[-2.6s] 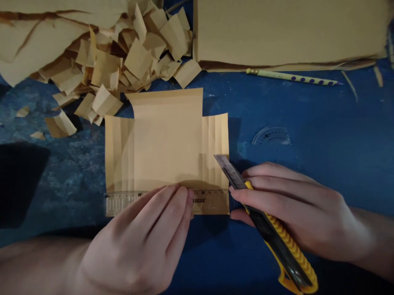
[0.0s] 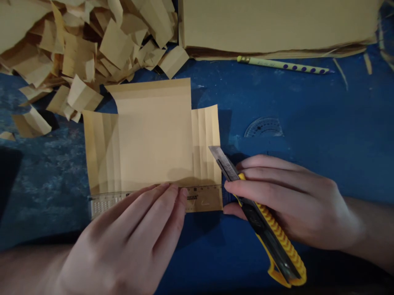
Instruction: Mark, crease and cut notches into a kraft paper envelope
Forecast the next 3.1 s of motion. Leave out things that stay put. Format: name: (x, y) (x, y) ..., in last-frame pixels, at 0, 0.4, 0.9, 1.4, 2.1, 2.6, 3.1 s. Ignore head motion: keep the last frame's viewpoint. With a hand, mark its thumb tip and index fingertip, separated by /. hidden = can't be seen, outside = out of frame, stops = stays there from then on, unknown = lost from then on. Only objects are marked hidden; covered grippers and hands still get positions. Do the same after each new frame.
yellow utility knife: (262, 220) (262, 221) (264, 224) (273, 240) (277, 219) (280, 201) (276, 201)
left hand: (173, 212)/(186, 197) (171, 214)/(183, 199) (173, 224)/(185, 201) (177, 224)/(191, 212) (192, 233)/(197, 208) unknown
right hand: (231, 199)/(226, 192) (231, 198)/(225, 190) (229, 202)/(226, 193) (233, 211)/(229, 198) unknown

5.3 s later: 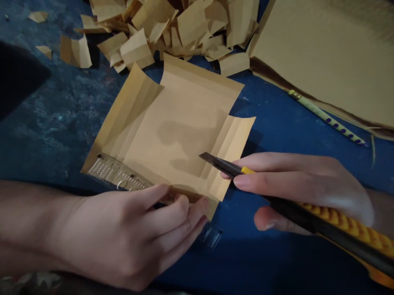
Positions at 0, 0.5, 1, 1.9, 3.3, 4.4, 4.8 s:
notched kraft paper sheet: (175, 135) (175, 135) (177, 135) (181, 133) (197, 149) (188, 135) (188, 135)
clear plastic ruler: (154, 197) (156, 202) (157, 201) (172, 247) (168, 226) (186, 202) (192, 201)
yellow utility knife: hidden (308, 214) (331, 219) (386, 230) (360, 202) hidden outside
small kraft paper offcut: (206, 205) (206, 209) (207, 210) (105, 20) hidden hidden hidden
left hand: (167, 240)/(199, 224) (167, 253)/(197, 234) (174, 250)/(197, 232) (102, 39)/outside (166, 223)/(171, 213) (178, 212)/(197, 193) (182, 210)/(206, 187)

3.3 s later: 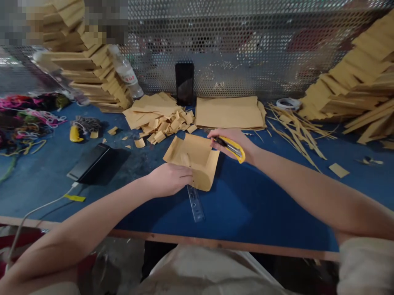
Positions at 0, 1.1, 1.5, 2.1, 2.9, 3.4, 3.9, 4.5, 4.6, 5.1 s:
clear plastic ruler: (191, 187) (196, 180) (198, 179) (198, 177) (198, 175) (198, 175) (198, 176) stops
yellow utility knife: (229, 147) (235, 193) (219, 200) (220, 200) (219, 200) (219, 199) (217, 196) stops
left hand: (189, 180)/(191, 183) (194, 185)/(199, 175) (196, 184)/(201, 171) (196, 188)/(201, 170) (197, 188)/(204, 168) (197, 189)/(202, 169) stops
right hand: (208, 145)/(207, 140) (215, 196)/(218, 176) (215, 200)/(209, 194) (219, 197)/(209, 196) (219, 200)/(209, 195) (218, 199)/(208, 193) (217, 194)/(208, 192) (216, 193)/(209, 188) stops

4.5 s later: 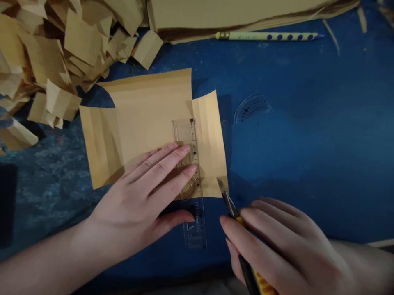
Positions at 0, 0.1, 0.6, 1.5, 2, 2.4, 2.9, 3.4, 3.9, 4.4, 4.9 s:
yellow utility knife: (246, 248) (247, 248) (246, 250) (245, 250) (245, 252) (246, 254) (248, 254) (247, 255) (247, 257) stops
left hand: (191, 206)/(195, 170) (191, 206)/(195, 170) (190, 206)/(192, 171) (194, 208)/(192, 170) (195, 210)/(193, 154) (196, 215)/(196, 151) (194, 213)/(194, 151) (197, 216)/(197, 141) stops
right hand: (239, 233)/(222, 227) (239, 232)/(223, 226) (240, 234)/(220, 226) (240, 235)/(221, 230) (241, 239)/(221, 232) (243, 239)/(224, 233) (226, 248)/(215, 234) (239, 245)/(221, 235) (241, 241)/(221, 235) (237, 238)/(218, 233) (236, 233)/(215, 227)

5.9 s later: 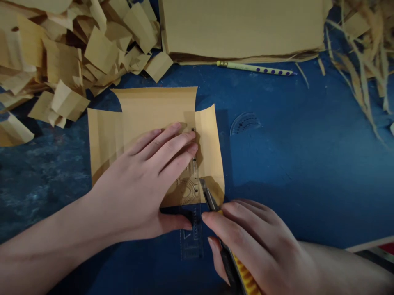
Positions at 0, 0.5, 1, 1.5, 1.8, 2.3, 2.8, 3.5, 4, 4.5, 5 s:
clear plastic ruler: (188, 193) (188, 194) (189, 195) (188, 197) (181, 200) (180, 200) (180, 199) (168, 176) (152, 175) (159, 198) (166, 194)
yellow utility knife: (230, 250) (226, 251) (224, 289) (258, 290) (251, 268) (256, 271) (259, 271) (253, 262) (264, 272) (284, 226) (263, 202)
left hand: (195, 218)/(200, 150) (193, 217)/(197, 149) (192, 218)/(197, 148) (192, 225)/(193, 148) (185, 224)/(185, 150) (186, 225)/(186, 150) (187, 228)/(186, 150) (169, 183)/(162, 148) (161, 186)/(172, 182) (185, 204)/(190, 194) (175, 219)/(194, 196)
right hand: (217, 230)/(203, 218) (214, 231)/(199, 217) (216, 256)/(202, 244) (220, 238)/(210, 225) (218, 218)/(211, 205) (219, 216)/(211, 202) (221, 215)/(214, 204) (220, 213)/(213, 203) (226, 220)/(216, 209) (233, 200)/(227, 194) (233, 190)/(225, 184)

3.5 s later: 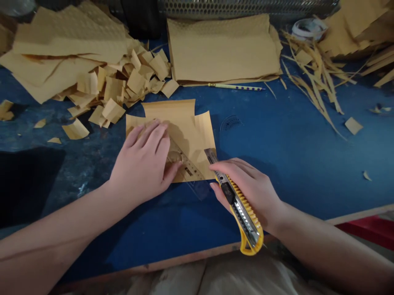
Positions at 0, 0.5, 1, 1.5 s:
clear plastic ruler: (177, 159) (167, 156) (172, 171) (176, 174)
yellow utility knife: (236, 205) (242, 207) (253, 178) (242, 169)
left hand: (178, 163)/(173, 140) (173, 162)/(180, 163) (190, 174)/(194, 170) (183, 190)/(197, 174)
right hand: (214, 180)/(208, 171) (218, 182)/(210, 172) (223, 170)/(217, 161) (224, 167)/(217, 162)

